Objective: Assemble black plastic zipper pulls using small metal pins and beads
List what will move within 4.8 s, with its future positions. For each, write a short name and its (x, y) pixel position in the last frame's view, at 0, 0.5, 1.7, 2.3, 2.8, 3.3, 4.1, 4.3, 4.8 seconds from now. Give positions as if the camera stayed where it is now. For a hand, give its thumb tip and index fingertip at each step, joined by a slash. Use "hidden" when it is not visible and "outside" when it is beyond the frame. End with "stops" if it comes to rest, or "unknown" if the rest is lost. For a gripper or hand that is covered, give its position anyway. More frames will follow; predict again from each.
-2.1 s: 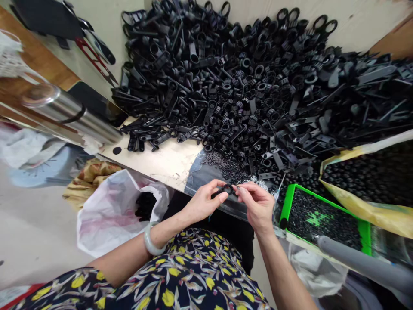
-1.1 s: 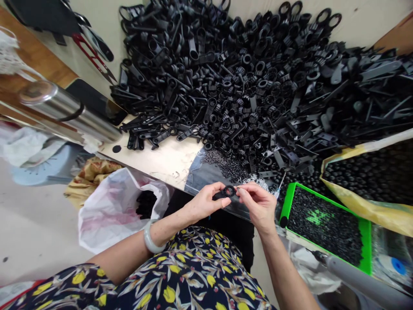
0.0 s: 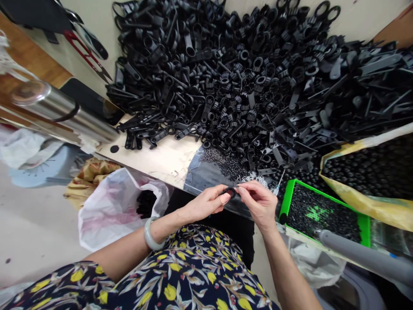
black plastic ring-ended pull: (228, 192) (225, 189) (222, 191) (220, 186) (215, 185) stops
left hand: (234, 196)/(231, 200) (232, 200)/(232, 191) (229, 196)/(228, 196) (226, 190)/(225, 188) (219, 189)/(221, 186) stops
right hand: (240, 189)/(237, 189) (235, 196)/(230, 194) (232, 201)/(223, 197) (277, 184)/(275, 184) (286, 177)/(287, 180) (227, 203)/(219, 191) stops

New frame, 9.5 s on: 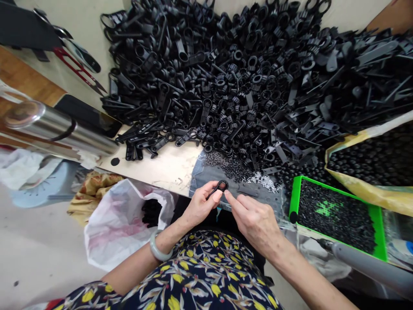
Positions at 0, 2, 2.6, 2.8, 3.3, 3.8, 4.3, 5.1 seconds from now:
black plastic ring-ended pull: (219, 187) (228, 191) (214, 174) (216, 175) (217, 180) (223, 182) (222, 182) (221, 190)
flat black plastic cover strip: hidden hidden (307, 165) (292, 167) (245, 191) (224, 200) (227, 197) (225, 201)
left hand: (223, 191)/(225, 188) (214, 189)/(216, 185) (219, 175)/(214, 176) (222, 177)/(217, 176) (220, 189)/(223, 177) (228, 189)/(227, 177) (227, 185)/(229, 183) (226, 196)/(230, 194)

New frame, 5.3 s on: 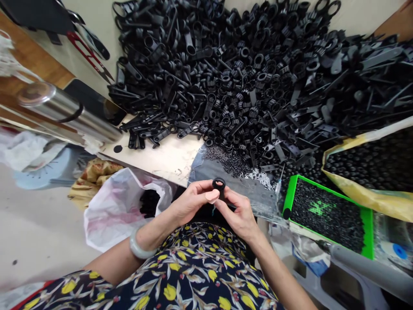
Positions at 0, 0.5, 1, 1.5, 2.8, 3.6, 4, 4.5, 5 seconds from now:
black plastic ring-ended pull: (219, 188) (210, 192) (214, 183) (217, 176) (223, 183) (223, 183) (223, 183) (229, 183) (235, 183)
flat black plastic cover strip: (226, 201) (223, 210) (227, 200) (226, 191) hidden hidden hidden hidden hidden
left hand: (223, 194)/(227, 189) (223, 200)/(228, 197) (222, 191)/(228, 188) (226, 184)/(231, 182) (234, 159)/(237, 159) (236, 152)/(234, 152) (220, 153)/(221, 155) (230, 187)/(235, 183) (234, 186)/(235, 184)
right hand: (215, 199)/(215, 205) (211, 207)/(212, 214) (216, 195)/(215, 200) (220, 196)/(217, 199) (246, 158)/(249, 153) (253, 156)/(253, 150) (238, 152)/(238, 152) (236, 151)/(238, 151) (240, 189)/(237, 186)

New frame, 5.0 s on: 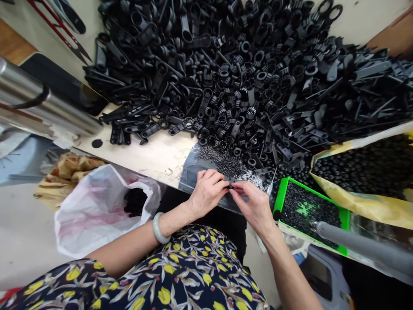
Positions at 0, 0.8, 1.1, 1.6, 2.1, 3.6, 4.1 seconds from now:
gray electric screwdriver: (367, 250) (367, 250) (367, 250) (367, 250) (367, 250) hidden (297, 208)
left hand: (228, 187)/(229, 186) (226, 193)/(235, 185) (229, 192)/(237, 189) (233, 192)/(236, 191) (234, 193)/(234, 190) (231, 193)/(235, 189) (232, 193)/(235, 192)
right hand: (233, 191)/(230, 188) (233, 192)/(229, 187) (244, 181)/(242, 181) (242, 182)/(241, 184) (244, 185)/(240, 185) unknown

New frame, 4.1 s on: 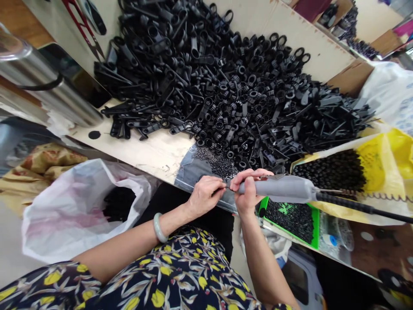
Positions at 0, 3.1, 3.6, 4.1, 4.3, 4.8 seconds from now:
gray electric screwdriver: (279, 188) (363, 258) stops
black plastic ring-ended pull: hidden hidden hidden (155, 109) (190, 137) (218, 166)
flat black plastic cover strip: hidden hidden hidden (254, 160) (240, 159) (226, 178)
left hand: (225, 189)/(227, 189) (160, 118)/(148, 106) (156, 114)/(157, 116) (157, 112)/(157, 101) (192, 149)/(193, 135) (224, 180)/(221, 158)
right hand: (248, 176)/(256, 177) (276, 178)/(274, 173) (249, 161)/(247, 158) (260, 154)/(272, 145) (251, 160)/(255, 151) (229, 186)/(228, 183)

